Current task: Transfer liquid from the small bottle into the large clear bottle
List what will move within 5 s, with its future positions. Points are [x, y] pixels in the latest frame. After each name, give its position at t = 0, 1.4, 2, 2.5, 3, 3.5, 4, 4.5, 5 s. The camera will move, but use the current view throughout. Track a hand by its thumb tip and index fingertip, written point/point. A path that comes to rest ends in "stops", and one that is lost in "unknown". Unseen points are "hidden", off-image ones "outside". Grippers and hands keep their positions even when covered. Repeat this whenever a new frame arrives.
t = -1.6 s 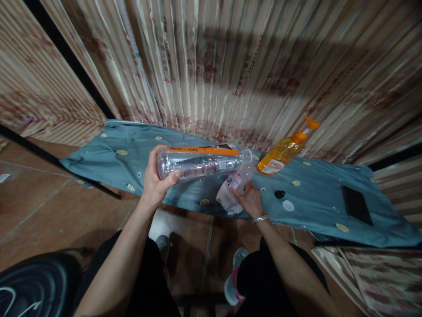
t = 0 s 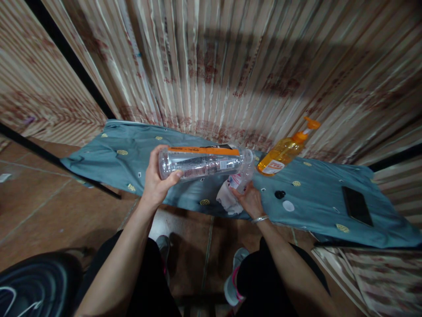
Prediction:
left hand: [182, 174]/[168, 149] [184, 175]/[169, 149] [183, 176]/[168, 148] [183, 176]/[169, 149] [185, 175]/[170, 150] [184, 172]/[177, 154] [180, 177]/[172, 159] stops

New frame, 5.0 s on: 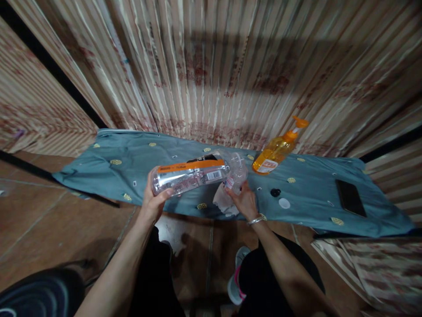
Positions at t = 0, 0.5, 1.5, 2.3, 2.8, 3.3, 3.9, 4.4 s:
left hand: [172, 188]/[163, 168] [174, 190]/[163, 167] [175, 190]/[167, 170] stops

